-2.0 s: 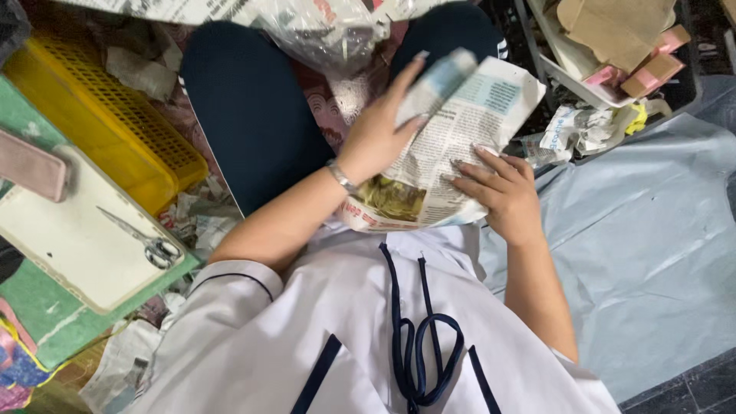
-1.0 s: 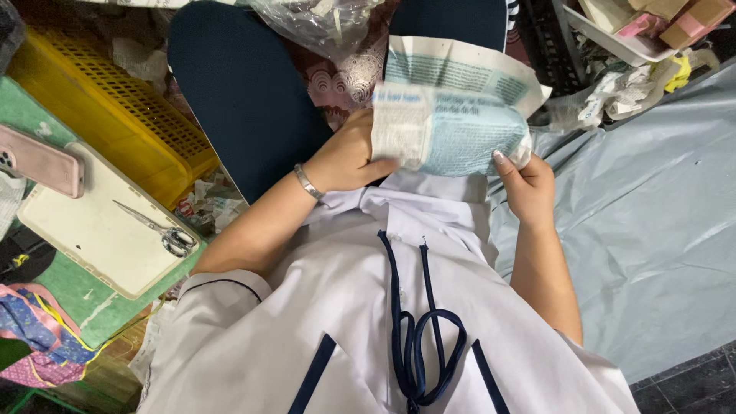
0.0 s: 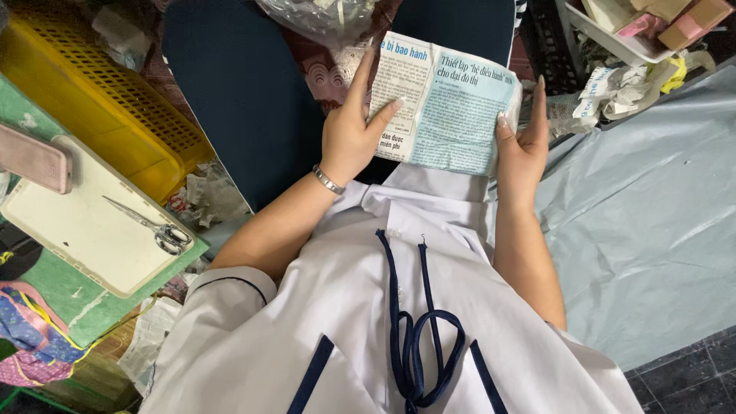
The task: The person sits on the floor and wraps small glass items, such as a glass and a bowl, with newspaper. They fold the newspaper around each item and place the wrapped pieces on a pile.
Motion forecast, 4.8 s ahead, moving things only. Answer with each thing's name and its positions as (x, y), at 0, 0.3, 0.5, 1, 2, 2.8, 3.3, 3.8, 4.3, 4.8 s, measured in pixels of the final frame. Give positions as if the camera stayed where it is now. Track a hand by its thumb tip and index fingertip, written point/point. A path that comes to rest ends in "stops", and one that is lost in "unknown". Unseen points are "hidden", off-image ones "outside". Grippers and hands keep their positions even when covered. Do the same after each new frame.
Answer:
newspaper sheet with large blue panel: (445, 106) (453, 111) (446, 115) (454, 119) (465, 120) (459, 124) (459, 116) (474, 102) (509, 118) (399, 66)
left hand: (397, 104)/(364, 49) (407, 111)/(379, 53) (468, 153)/(482, 108) (476, 160)/(486, 98) (446, 194)/(486, 152) (407, 173)/(430, 162) (419, 113)/(404, 132) (434, 97)/(418, 83) (402, 208)/(352, 118) (348, 49)/(364, 65)
right hand: (498, 120)/(540, 83) (502, 124)/(544, 87) (500, 137)/(529, 103) (508, 149)/(504, 140) (476, 222)/(473, 213) (491, 165)/(485, 153) (485, 136)/(489, 135) (484, 151)/(519, 136) (498, 139)/(515, 110) (424, 47)/(419, 23)

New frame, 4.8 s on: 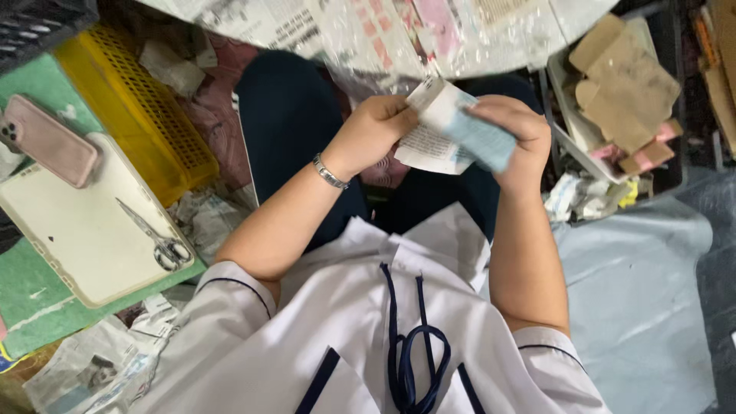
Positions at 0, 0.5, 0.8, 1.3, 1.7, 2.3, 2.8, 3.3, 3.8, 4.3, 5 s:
newspaper sheet with large blue panel: (454, 129) outside outside outside outside outside outside outside outside outside outside
left hand: (419, 109)/(421, 122) outside outside outside outside outside outside outside outside outside outside
right hand: (477, 120)/(479, 104) outside outside outside outside outside outside outside outside outside outside

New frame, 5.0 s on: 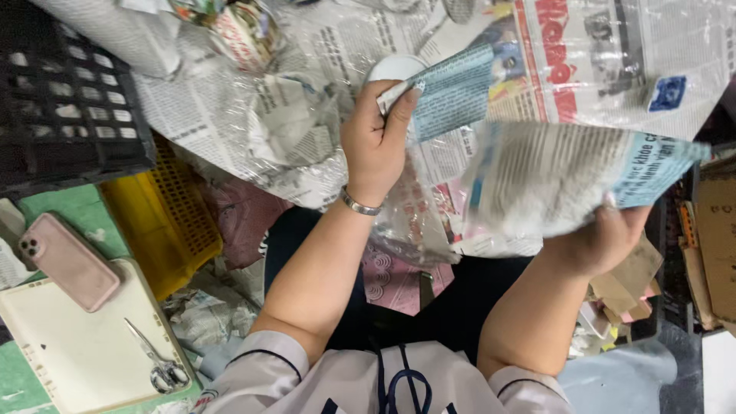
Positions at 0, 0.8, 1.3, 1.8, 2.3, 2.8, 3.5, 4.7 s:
newspaper sheet with large blue panel: (446, 94) (492, 122) (504, 161) (502, 157) (460, 86) (535, 72) (528, 74) hidden
folded newspaper piece with blue headline: (575, 178) (483, 153) (483, 186) (492, 184) (473, 105) (546, 84) (531, 70) hidden
small clear glass: hidden hidden hidden hidden (534, 139) (616, 113) (556, 81) hidden
left hand: (416, 93)/(406, 85) (453, 125)/(471, 105) (471, 156)/(480, 135) (473, 162)/(466, 151) (438, 120)/(430, 109) (518, 81)/(500, 70) (487, 187)/(511, 161) (375, 99)/(366, 56)
right hand: (588, 189)/(631, 145) (492, 178)/(496, 182) (509, 180)/(545, 136) (535, 161)/(540, 147) (516, 155)/(545, 110) (575, 111)/(635, 97) (526, 98)/(566, 73) unknown

